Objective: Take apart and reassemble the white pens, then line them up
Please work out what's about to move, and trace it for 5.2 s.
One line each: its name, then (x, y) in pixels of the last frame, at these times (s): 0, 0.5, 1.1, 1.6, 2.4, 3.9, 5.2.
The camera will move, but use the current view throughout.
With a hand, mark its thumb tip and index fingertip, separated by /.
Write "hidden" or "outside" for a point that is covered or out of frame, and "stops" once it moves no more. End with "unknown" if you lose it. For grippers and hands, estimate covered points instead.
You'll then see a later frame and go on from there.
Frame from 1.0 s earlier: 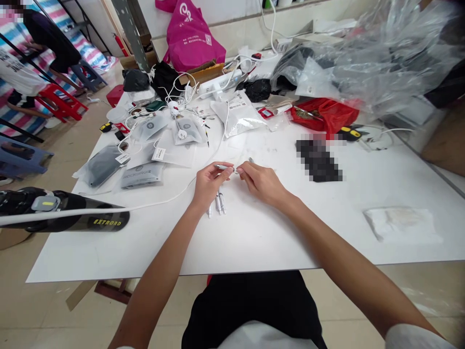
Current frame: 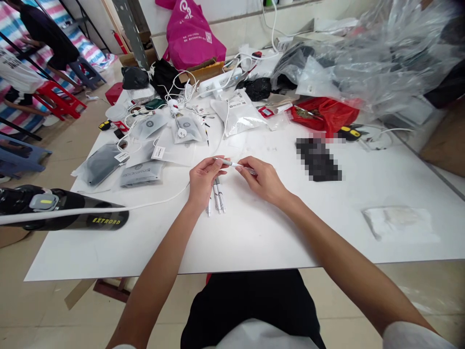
white pen with grey grip: (235, 166) (239, 158) (250, 156) (285, 156) (276, 156) (231, 197) (231, 197)
white pen with grey grip: hidden (259, 186) (259, 186) (259, 186) (259, 186) (259, 186) (233, 170)
left hand: (224, 160)/(224, 158) (218, 157)/(222, 154) (232, 167)/(232, 158) (221, 158)/(224, 161) (221, 162)/(222, 160) (229, 177)/(237, 168) (227, 163)/(220, 158)
right hand: (237, 168)/(238, 169) (249, 156)/(244, 158) (279, 134)/(261, 156) (323, 122)/(299, 149) (302, 123)/(284, 143) (255, 179)/(261, 180) (236, 175)/(235, 175)

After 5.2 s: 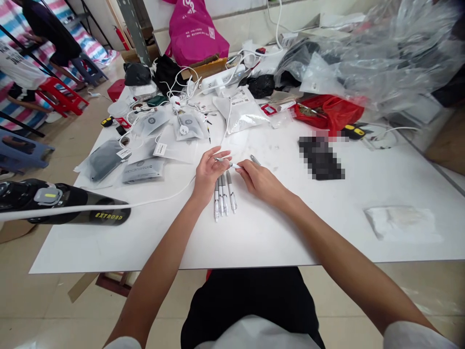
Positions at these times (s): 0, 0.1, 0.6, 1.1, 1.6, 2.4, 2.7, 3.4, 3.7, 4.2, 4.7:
white pen with grey grip: (235, 167) (236, 165) (235, 166) (238, 167) (237, 165) (230, 161) (229, 160) (233, 164) (237, 168) stops
left hand: (229, 160)/(222, 155) (230, 161)/(225, 154) (232, 161)/(227, 166) (235, 164)/(231, 165) (234, 163)/(230, 164) (218, 152)/(214, 160) (212, 150)/(212, 158) (223, 155)/(221, 160) (236, 164)/(233, 165) stops
right hand: (238, 172)/(236, 172) (239, 171)/(238, 171) (240, 169)/(238, 169) (238, 169)/(242, 169) (240, 169)/(240, 169) (243, 167)/(239, 162) (248, 165)/(243, 165) (242, 170)/(240, 166) (236, 175)/(239, 170) (239, 170)/(240, 170) (240, 170)/(241, 169)

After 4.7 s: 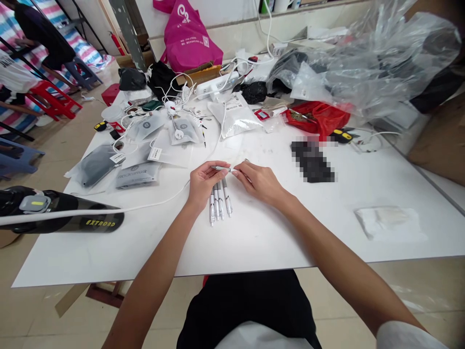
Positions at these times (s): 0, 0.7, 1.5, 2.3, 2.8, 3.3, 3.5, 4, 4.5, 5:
white pen with grey grip: (232, 170) (233, 169) (250, 158) (277, 158) (268, 159) (232, 183) (227, 193) (233, 198) stops
white pen with grey grip: hidden hidden (254, 177) (254, 177) (254, 177) (254, 177) (254, 177) (254, 177) (250, 174) (245, 165)
left hand: (229, 171)/(226, 165) (218, 161)/(222, 162) (226, 167)/(225, 167) (223, 180)/(234, 168) (226, 180)/(232, 168) (220, 177)/(227, 166) (222, 174)/(229, 168) (226, 177)/(232, 169) (228, 182)/(237, 172) (230, 180)/(235, 172)
right hand: (234, 174)/(235, 173) (236, 172)/(236, 173) (269, 139)/(263, 150) (313, 129)/(284, 152) (294, 129)/(266, 150) (227, 189)/(231, 186) (226, 204)/(226, 198) (241, 178)/(241, 177) (248, 171)/(254, 174) (245, 162)/(245, 164)

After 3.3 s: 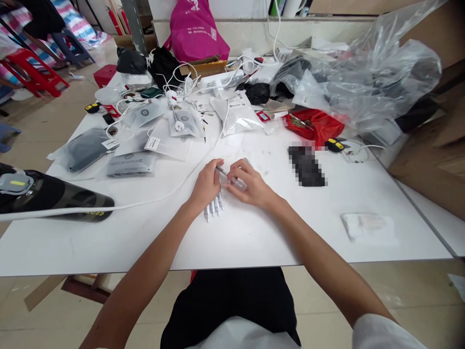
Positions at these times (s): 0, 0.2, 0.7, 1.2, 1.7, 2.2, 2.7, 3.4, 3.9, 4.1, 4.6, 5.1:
white pen with grey grip: (232, 179) (225, 189) (231, 195) stops
white pen with grey grip: (257, 174) (257, 174) (257, 174) (251, 172) (250, 161) (239, 170) (235, 171) (239, 168) (233, 167) (230, 163) (225, 160) (224, 157)
left hand: (219, 173)/(226, 162) (222, 171)/(229, 165) (225, 173)/(231, 167) (227, 179)/(236, 170) (229, 177)/(235, 169) (230, 165)/(232, 155) (229, 164)/(224, 165) (229, 163)/(221, 156) (227, 160)/(219, 166) (219, 153)/(211, 164) (209, 148)/(206, 156) (206, 148)/(205, 156)
right hand: (226, 186)/(230, 182) (223, 200)/(224, 194) (240, 176)/(240, 175) (247, 170)/(252, 173) (247, 160)/(246, 162) (234, 172)/(236, 177) (231, 175)/(232, 179) (232, 172)/(234, 177) (235, 172)/(233, 172) (236, 170)/(235, 164) (241, 166)/(236, 166) (243, 164)/(239, 164)

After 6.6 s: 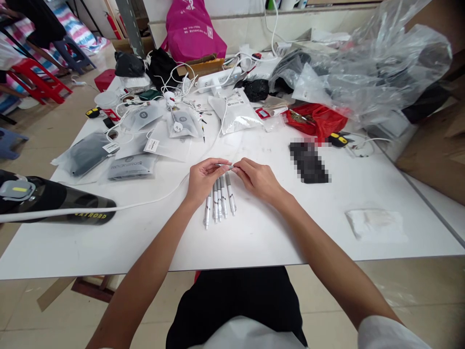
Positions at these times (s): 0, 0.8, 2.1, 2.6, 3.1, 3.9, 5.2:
white pen with grey grip: (232, 167) (234, 167) (236, 168) (236, 158) (275, 156) (282, 159) (239, 176)
left hand: (231, 166)/(229, 163) (226, 161)/(226, 160) (224, 161)/(227, 161) (216, 155)/(218, 156) (229, 170)/(229, 168) (228, 177)/(235, 175) (226, 177)/(233, 162)
right hand: (235, 170)/(233, 171) (235, 169)/(236, 170) (233, 171)/(235, 172) (247, 157)/(243, 157) (295, 124)/(283, 140) (302, 132)/(297, 149) (238, 177)/(240, 173)

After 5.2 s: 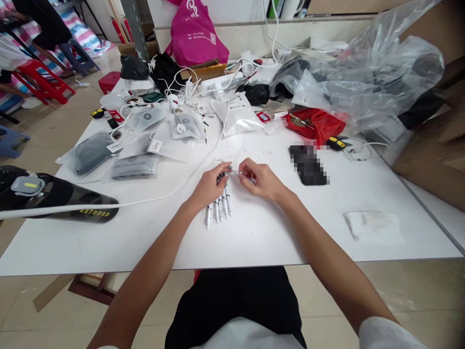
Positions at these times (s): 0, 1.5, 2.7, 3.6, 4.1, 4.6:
white pen with grey grip: (224, 200) (224, 200) (231, 204) (243, 189) stops
white pen with grey grip: (228, 198) (228, 198) (241, 207) (250, 188) stops
white pen with grey grip: (240, 176) (231, 194) (234, 197) (247, 187) stops
white pen with grey grip: (209, 209) (209, 209) (219, 208) (232, 190) stops
white pen with grey grip: (216, 206) (216, 206) (229, 211) (239, 190) stops
white pen with grey grip: (220, 204) (220, 204) (228, 206) (240, 189) stops
left hand: (228, 178)/(234, 163) (225, 174)/(233, 170) (234, 223)/(230, 182) (248, 212)/(248, 178) (248, 209)/(249, 178) (252, 210)/(251, 180)
right hand: (240, 178)/(241, 174) (233, 196)/(232, 193) (228, 190)/(223, 182) (243, 169)/(239, 166) (243, 168)/(239, 167) (245, 165)/(242, 164)

